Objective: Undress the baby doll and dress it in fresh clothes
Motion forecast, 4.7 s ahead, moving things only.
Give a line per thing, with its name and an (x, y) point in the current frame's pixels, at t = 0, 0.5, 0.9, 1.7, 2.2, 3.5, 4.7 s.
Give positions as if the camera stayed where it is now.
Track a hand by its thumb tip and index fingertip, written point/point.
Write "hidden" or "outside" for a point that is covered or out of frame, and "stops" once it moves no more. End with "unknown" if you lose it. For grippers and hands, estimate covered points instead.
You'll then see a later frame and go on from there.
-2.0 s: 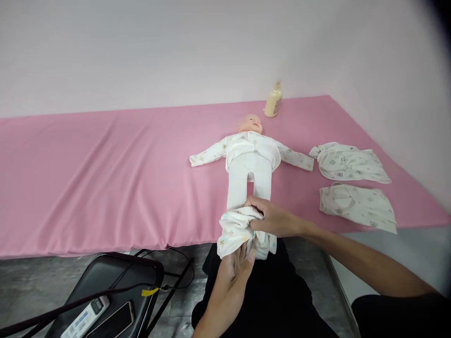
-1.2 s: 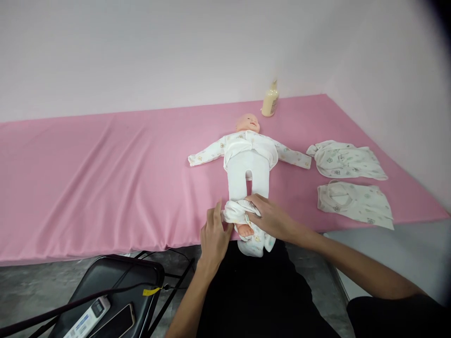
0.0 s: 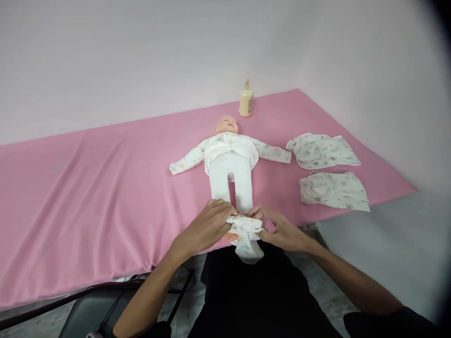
white baby pants with yellow print: (246, 235) (246, 232) (245, 235) (234, 222) (242, 222) (244, 223) (238, 213)
left hand: (228, 221)/(236, 224) (235, 227)/(237, 226) (232, 212)/(231, 215) (225, 201)/(228, 197) (229, 210)/(230, 186) (217, 225)/(217, 200) (236, 177)/(234, 186)
right hand: (259, 232)/(257, 227) (256, 230)/(253, 220) (254, 242)/(252, 246) (247, 265)/(247, 263) (263, 238)/(265, 249) (270, 224)/(270, 233) (244, 195)/(234, 190)

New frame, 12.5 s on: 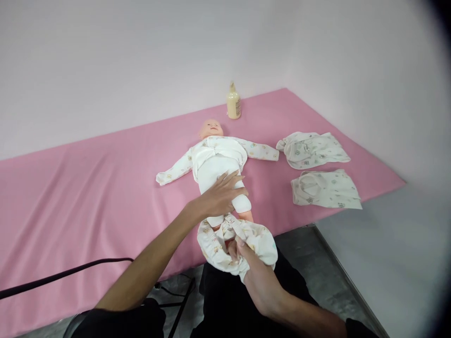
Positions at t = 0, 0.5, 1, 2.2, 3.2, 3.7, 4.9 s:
white baby pants with yellow print: (238, 242) hidden hidden (256, 225) (256, 223) (258, 223) (257, 218)
left hand: (232, 204)/(245, 198) (239, 205)/(249, 192) (233, 207)/(248, 197) (261, 243)/(257, 224) (242, 232)/(254, 213) (247, 230)/(255, 214) (247, 229)/(255, 215)

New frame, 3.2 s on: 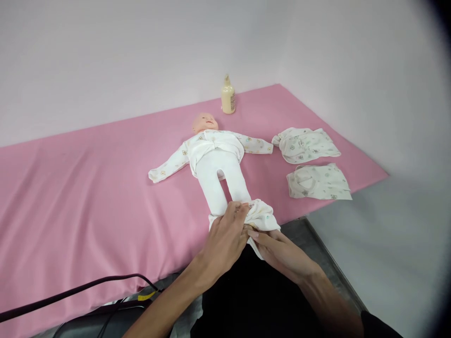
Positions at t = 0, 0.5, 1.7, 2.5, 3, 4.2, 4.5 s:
white baby pants with yellow print: (256, 217) (258, 216) (256, 212) (255, 211) (251, 204) stops
left hand: (242, 227)/(253, 207) (247, 224)/(254, 208) (247, 223)/(254, 210) (244, 223)/(252, 199) (244, 214)/(251, 210) (248, 210)/(250, 204) (248, 208)/(249, 207)
right hand: (253, 229)/(244, 220) (254, 243)/(244, 230) (254, 229)/(249, 223) (265, 234)/(252, 233) (263, 209)/(262, 219) (269, 196)/(272, 195) (268, 199)/(269, 193)

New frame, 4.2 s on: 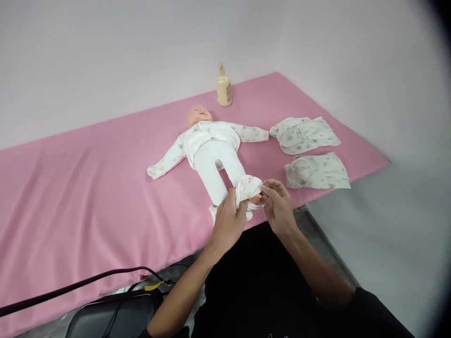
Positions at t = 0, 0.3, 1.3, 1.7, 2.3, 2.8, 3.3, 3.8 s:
white baby pants with yellow print: (245, 192) (245, 192) (238, 196) (233, 200) (230, 193) (227, 187) (229, 186) (225, 184)
left hand: (243, 200)/(245, 195) (243, 199)/(244, 198) (234, 187)/(235, 182) (214, 204)/(215, 198) (199, 186)/(202, 188) (198, 184)/(198, 183) (199, 184)/(195, 186) (201, 185)/(199, 188)
right hand: (264, 186)/(267, 185) (263, 189)/(265, 184) (256, 191)/(251, 188) (261, 176)/(253, 170) unknown

